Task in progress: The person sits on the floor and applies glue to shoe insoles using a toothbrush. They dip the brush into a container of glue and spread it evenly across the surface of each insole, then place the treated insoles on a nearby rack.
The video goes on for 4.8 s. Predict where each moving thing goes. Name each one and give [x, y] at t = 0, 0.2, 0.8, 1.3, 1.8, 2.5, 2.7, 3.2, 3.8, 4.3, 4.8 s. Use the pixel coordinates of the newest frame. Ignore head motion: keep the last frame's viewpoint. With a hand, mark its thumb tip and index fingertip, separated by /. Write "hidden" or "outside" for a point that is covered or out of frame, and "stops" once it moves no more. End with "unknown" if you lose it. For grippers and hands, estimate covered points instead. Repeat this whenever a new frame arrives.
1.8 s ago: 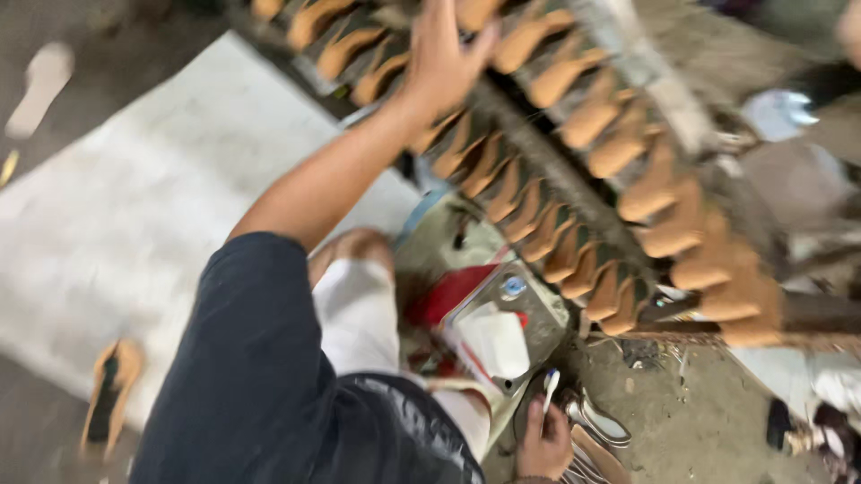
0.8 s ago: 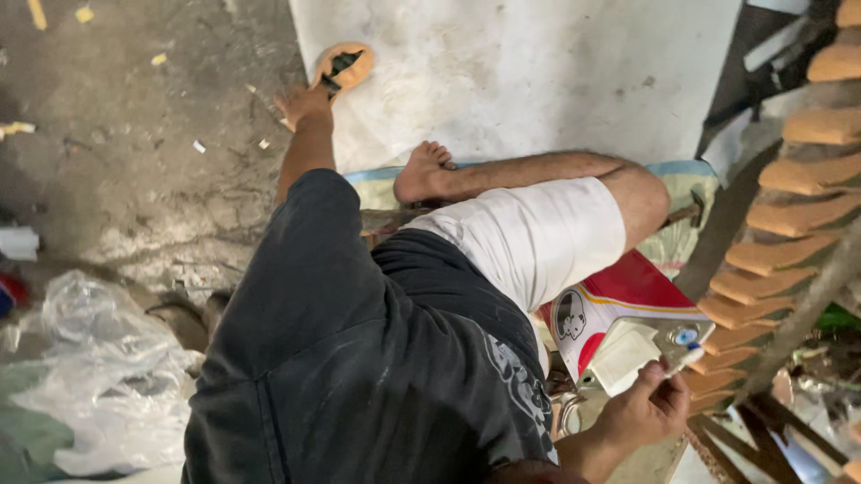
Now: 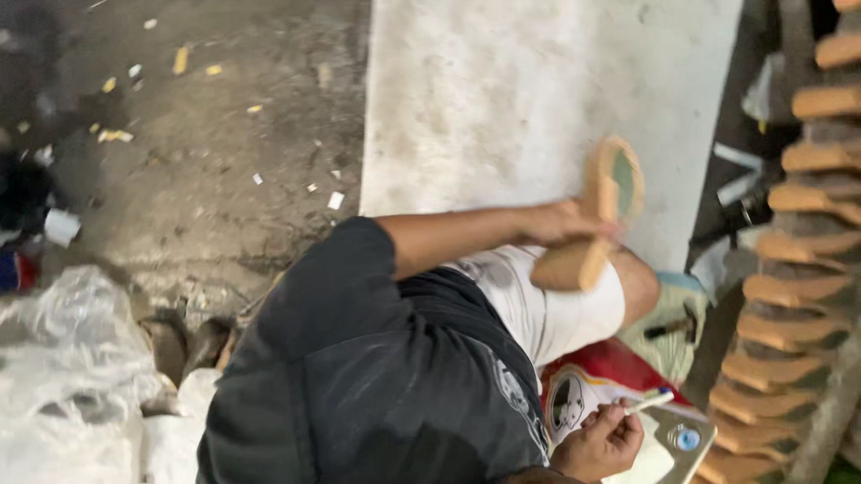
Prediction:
white and blue toothbrush: [640, 405] [639, 416] [630, 430] [635, 439] [566, 388] [586, 449] outside [654, 446] [658, 467] [653, 470] [652, 471]
cork wedge sole with green patch: [599, 215] [623, 279] [621, 323] [619, 333] [582, 307] outside outside outside outside outside outside
left hand: [620, 231]/[616, 243] [651, 294]/[649, 296] [651, 259]/[664, 284] [656, 278]/[665, 303] [587, 278]/[588, 288] [658, 337]/[617, 371] [681, 368]/[625, 391] [671, 346]/[631, 368] [671, 431]/[624, 412] [692, 445]/[637, 425] [699, 447]/[642, 435]
right hand: [620, 405]/[623, 401] [622, 389]/[620, 379] [592, 389]/[602, 382] [593, 397]/[591, 396] [583, 390]/[592, 382] [582, 450]/[588, 451] outside [653, 463]/[655, 453] [646, 476]/[659, 476] [651, 480]/outside [651, 483]/outside

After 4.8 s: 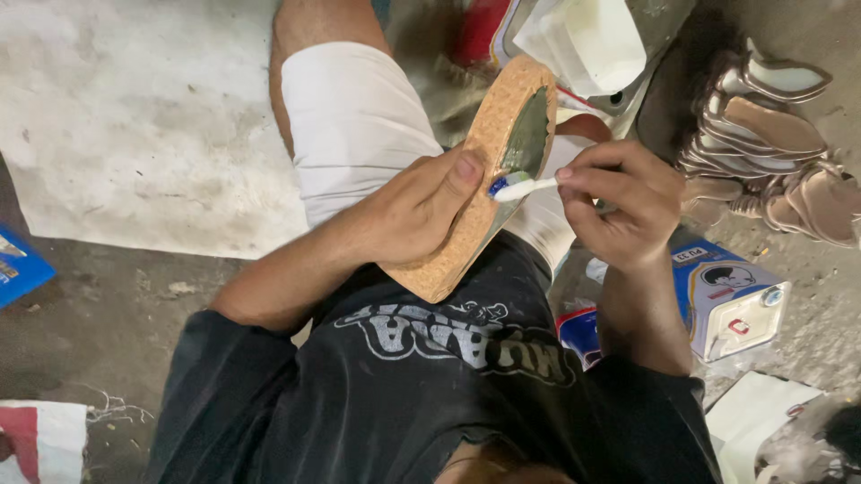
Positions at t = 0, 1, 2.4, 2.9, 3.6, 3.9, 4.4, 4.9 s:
white and blue toothbrush: [545, 184] [561, 190] [512, 244] [562, 186] [657, 106] [690, 89] [685, 64] [587, 155]
cork wedge sole with green patch: [484, 177] [487, 154] [458, 134] [478, 155] [458, 193] [501, 97] [475, 63] [508, 75]
left hand: [471, 160]/[487, 189] [474, 132]/[506, 153] [432, 100]/[476, 79] [464, 163]/[502, 131] [441, 137]/[497, 203] [401, 126]/[428, 78] [451, 128]/[423, 68] [463, 164]/[443, 120]
right hand: [571, 180]/[570, 169] [582, 186]/[583, 174] [530, 238]/[533, 229] [571, 194]/[580, 180] [570, 191]/[541, 90] [623, 131]/[605, 65] [615, 40]/[613, 31] [594, 172]/[599, 150]

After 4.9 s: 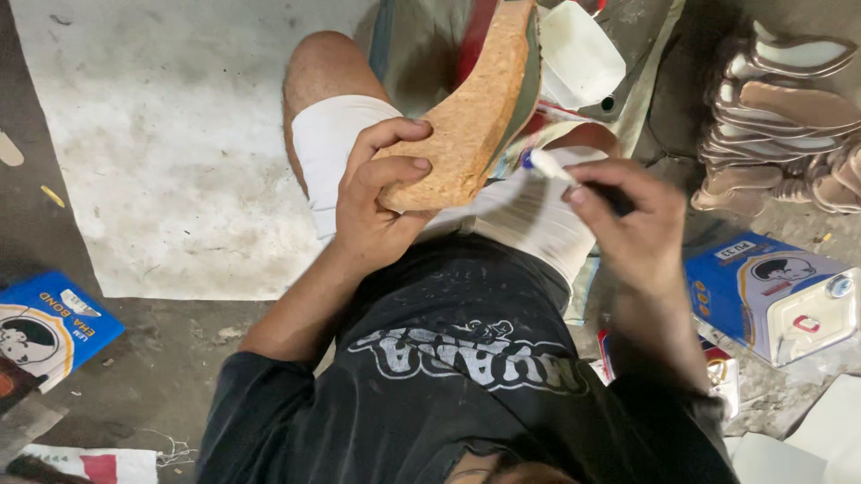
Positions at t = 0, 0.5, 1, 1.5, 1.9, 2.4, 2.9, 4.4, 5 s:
white and blue toothbrush: [565, 177] [525, 200] [540, 194] [512, 136] [511, 140] [507, 149] [483, 201] [506, 175] [465, 205]
cork wedge sole with green patch: [474, 118] [473, 150] [448, 192] [422, 153] [419, 161] [424, 163] [421, 152] [422, 121] [439, 142]
left hand: [447, 200]/[418, 164] [453, 221]/[439, 176] [440, 238]/[425, 153] [360, 91]/[421, 68] [360, 103]/[414, 68] [360, 105]/[415, 69] [342, 87]/[395, 70] [387, 121]/[414, 70] [402, 123]/[437, 86]
right hand: [574, 192]/[575, 171] [535, 208]/[539, 193] [560, 186]/[557, 173] [535, 151]/[537, 131] [534, 148]/[536, 129] [528, 159]/[528, 142] [496, 200]/[496, 186] [523, 190]/[522, 176] [482, 202]/[477, 190]

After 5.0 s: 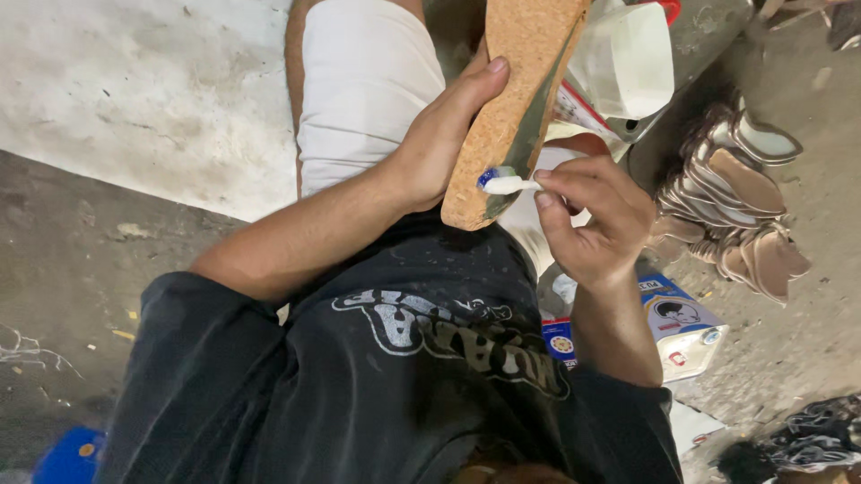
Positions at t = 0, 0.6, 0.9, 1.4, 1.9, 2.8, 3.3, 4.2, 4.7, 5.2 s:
white and blue toothbrush: [525, 184] [518, 182] [528, 197] [528, 156] [645, 186] [710, 178] [656, 148] [704, 156] [737, 167] [694, 72]
cork wedge sole with green patch: [518, 105] [506, 130] [505, 145] [502, 114] [491, 106] [473, 171] outside hidden hidden hidden
left hand: [496, 67]/[535, 39] [503, 75]/[550, 110] [505, 83]/[551, 117] [473, 71]/[533, 98] [444, 56]/[526, 82] [458, 98]/[523, 172] [575, 122]/outside unknown
right hand: [541, 187]/[547, 173] [545, 182]/[544, 165] [571, 185]/[560, 176] [558, 163]/[565, 153] [649, 210]/[664, 194] [626, 208]/[660, 115] [564, 77]/[655, 35] [666, 121]/[724, 97] [697, 136]/[751, 114] [649, 90]/[669, 62]

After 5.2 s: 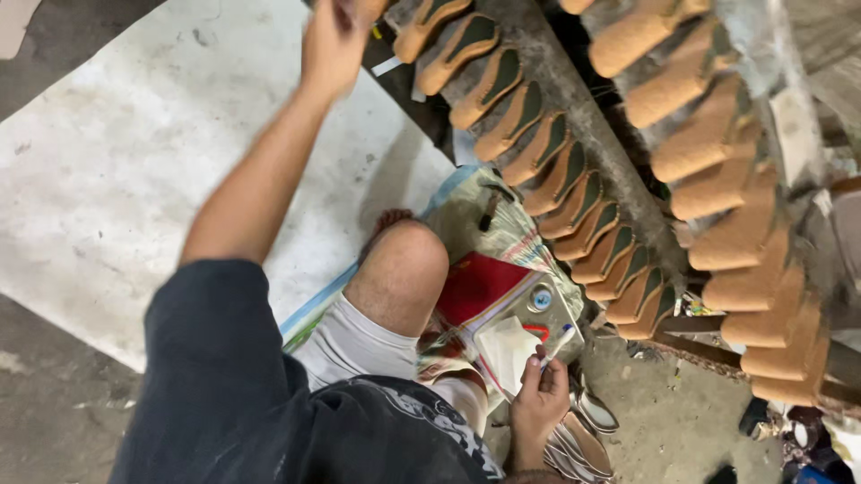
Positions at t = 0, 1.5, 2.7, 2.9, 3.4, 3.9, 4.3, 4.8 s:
white and blue toothbrush: [553, 350] hidden hidden hidden outside [462, 270] [503, 348] [488, 443]
bundle of tan flat insoles: hidden hidden outside outside outside [404, 234] [438, 334] [422, 347]
left hand: [367, 36]/[339, 16] [249, 102]/[213, 85] [243, 112]/[207, 93] [243, 114]/[208, 95] [225, 103]/[187, 89] [418, 218]/[417, 215] [435, 299]/[459, 314] [414, 309]/[448, 316]

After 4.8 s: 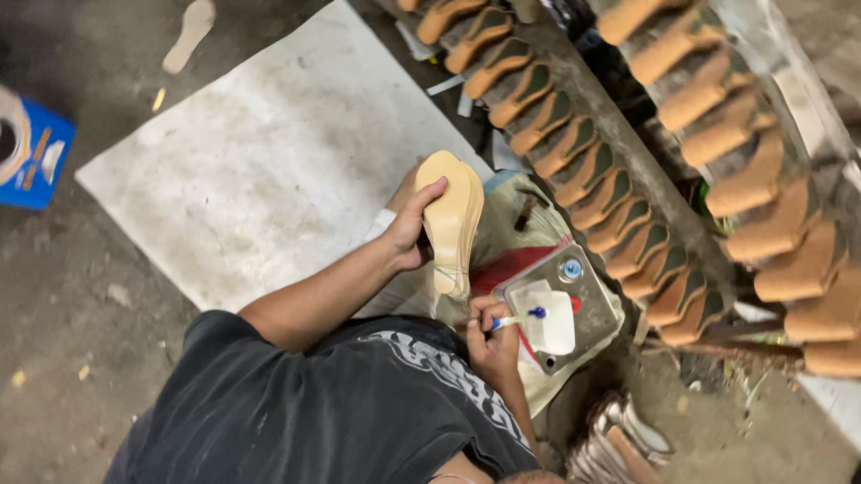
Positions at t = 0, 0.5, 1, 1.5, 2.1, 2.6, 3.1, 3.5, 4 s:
white and blue toothbrush: [511, 320] [536, 378] [542, 455] [568, 461] [553, 316] [560, 318] [557, 311] [572, 304] [585, 302]
bundle of tan flat insoles: [451, 222] [446, 177] [413, 170] [451, 174] [513, 277] [521, 288] [518, 291] [519, 293] [535, 298]
left hand: [443, 181]/[473, 200] [430, 130]/[474, 157] [394, 127]/[438, 144] [457, 171]/[455, 155] [510, 288]/[511, 242] [510, 297]/[521, 255] [510, 292]/[520, 260] [513, 284]/[517, 272] [527, 268]/[529, 252]
right hand: [471, 319]/[484, 323] [496, 368]/[507, 368] [509, 447]/[512, 457] [555, 443]/[561, 450] [513, 308]/[525, 314] [523, 325]/[531, 302] [518, 328]/[524, 297] [531, 318]/[526, 292] [541, 316]/[529, 287]

